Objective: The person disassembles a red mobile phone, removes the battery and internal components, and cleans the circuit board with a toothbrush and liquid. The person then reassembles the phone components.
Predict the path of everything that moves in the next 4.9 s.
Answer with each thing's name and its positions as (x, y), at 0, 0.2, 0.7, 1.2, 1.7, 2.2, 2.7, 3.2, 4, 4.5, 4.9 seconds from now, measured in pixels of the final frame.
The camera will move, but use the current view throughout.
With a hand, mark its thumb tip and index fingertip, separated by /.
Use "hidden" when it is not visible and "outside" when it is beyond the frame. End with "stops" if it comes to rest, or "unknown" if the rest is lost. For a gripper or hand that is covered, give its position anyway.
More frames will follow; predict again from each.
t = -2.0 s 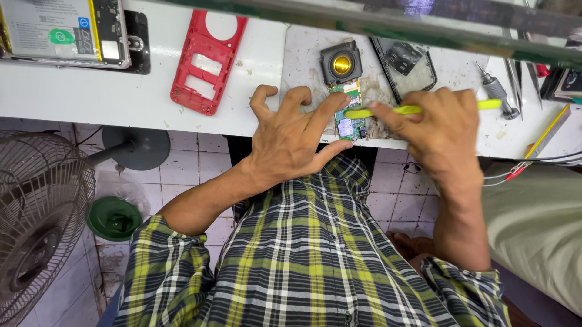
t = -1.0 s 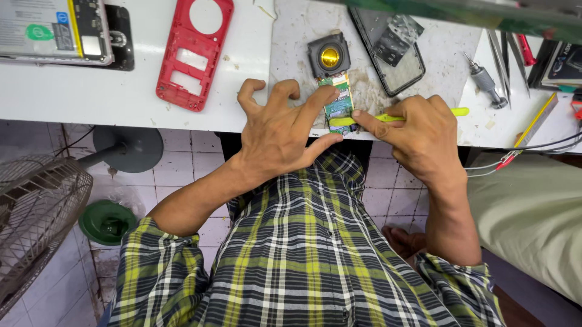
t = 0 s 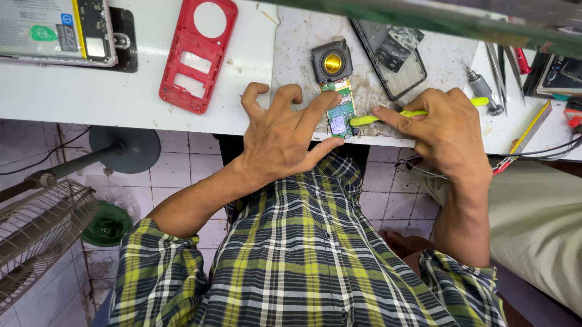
yellow-green toothbrush: (418, 112) (419, 111) (405, 112) (365, 158) (362, 160) (359, 162) (353, 163) (357, 164) (356, 159) (388, 179) (369, 141)
left hand: (342, 144)/(334, 94) (342, 144)/(334, 95) (341, 143)/(333, 94) (341, 143)/(332, 94) (340, 142)/(331, 94) (339, 142)/(331, 93) (335, 150)/(331, 92) (335, 149)/(332, 95) (336, 148)/(333, 95) (336, 148)/(333, 94) (327, 155)/(324, 96)
right hand: (407, 126)/(370, 112) (404, 125)/(370, 111) (397, 128)/(363, 113) (373, 178)/(363, 139) (359, 183)/(359, 142) (357, 183)/(356, 140) (354, 177)/(348, 141) (358, 178)/(351, 142) (357, 175)/(350, 139) (382, 176)/(383, 153) (355, 137)/(351, 121)

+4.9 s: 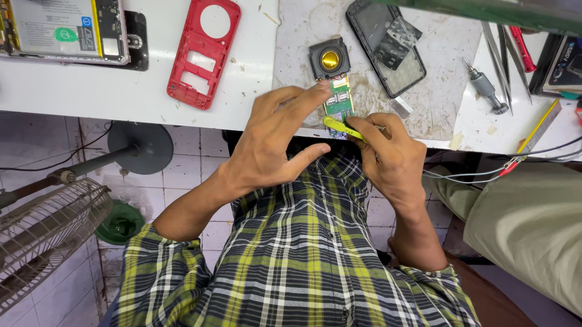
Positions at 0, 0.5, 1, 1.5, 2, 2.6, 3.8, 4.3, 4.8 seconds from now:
yellow-green toothbrush: (371, 140) (373, 106) (400, 110) (369, 138) (395, 141) (410, 147) (397, 149) (403, 148) (402, 147)
green phone circuit board with attached speaker: (335, 88) (333, 88) (305, 73) (289, 79) (295, 110) (296, 116) (308, 129) (311, 126) (311, 126)
left hand: (327, 152)/(323, 93) (315, 79)/(338, 84) (306, 72)/(300, 49) (286, 71)/(281, 68) (278, 98)/(281, 89) (276, 106)/(279, 95) (314, 132)/(288, 122) (314, 131)/(290, 116) (313, 131)/(290, 112)
right hand: (357, 135)/(353, 120) (360, 124)/(359, 106) (389, 115)/(395, 90) (365, 145)/(376, 108) (357, 144)/(380, 111) (364, 149)/(397, 125) (362, 141)/(366, 141) (372, 149)/(369, 149) (379, 153)/(371, 155)

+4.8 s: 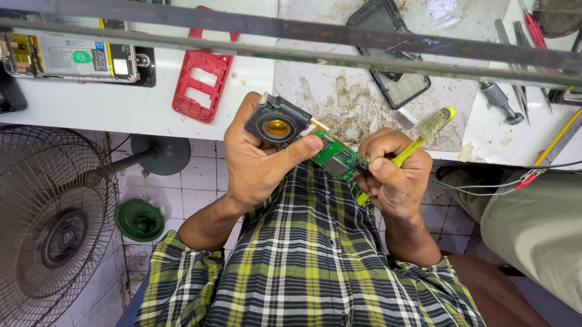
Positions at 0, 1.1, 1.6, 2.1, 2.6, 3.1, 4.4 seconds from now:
yellow-green toothbrush: (405, 155) (417, 158) (388, 157) (367, 158) (374, 169) (358, 165) (352, 170)
green phone circuit board with attached speaker: (307, 139) (294, 105) (300, 112) (306, 113) (308, 116) (297, 97) (304, 90)
left hand: (312, 142)/(290, 124) (301, 106)/(283, 81) (310, 115)/(289, 98) (313, 118)/(300, 94) (314, 116)/(299, 87) (303, 96)/(283, 53) (319, 161)/(324, 120)
right hand: (380, 161)/(374, 162) (392, 150)/(409, 126) (375, 155)/(362, 138) (356, 163)/(353, 143) (367, 169)/(373, 145) (354, 172)/(356, 144) (343, 175)/(346, 136)

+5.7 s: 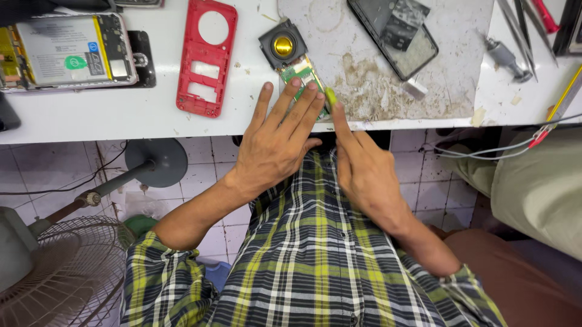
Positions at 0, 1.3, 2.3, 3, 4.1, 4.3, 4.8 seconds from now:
yellow-green toothbrush: (349, 134) (389, 126) (481, 73) (492, 53) stops
green phone circuit board with attached speaker: (296, 71) (296, 71) (296, 71) (304, 72) (298, 86) (297, 85) (326, 88)
left hand: (316, 142)/(319, 96) (331, 139)/(321, 87) (320, 131)/(306, 79) (302, 64)/outside (291, 77)/(301, 23) (292, 78)/(301, 24) (314, 83)/(337, 29)
right hand: (342, 150)/(340, 105) (382, 122)/(354, 104) (469, 88)/(466, 62) (418, 89)/(424, 72) (322, 78)/(320, 62) (327, 76)/(319, 64) (349, 88)/(343, 74)

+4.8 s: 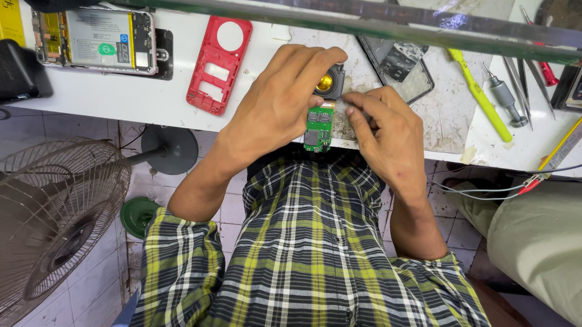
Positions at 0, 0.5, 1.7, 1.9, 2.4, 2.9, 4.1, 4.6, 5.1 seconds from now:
green phone circuit board with attached speaker: (323, 106) (313, 111) (308, 154) (317, 131) (326, 108) stops
left hand: (315, 100)/(338, 55) (313, 105)/(313, 60) (306, 159)/(285, 136) (315, 127)/(312, 93) (320, 100)/(342, 60) (322, 102)/(346, 70) (317, 163)/(322, 137) stops
right hand: (349, 109)/(345, 95) (338, 102)/(331, 95) (324, 168)/(344, 142) (332, 135)/(345, 111) (345, 120)/(351, 94) (331, 166)/(339, 146) (331, 162)/(340, 151) stops

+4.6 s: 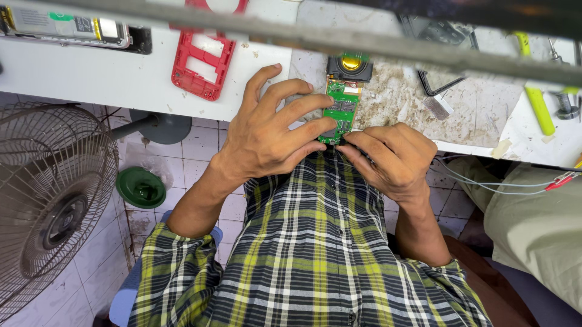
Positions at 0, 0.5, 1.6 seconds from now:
left hand: (326, 150)/(329, 125) (325, 150)/(329, 125) (316, 129)/(315, 107)

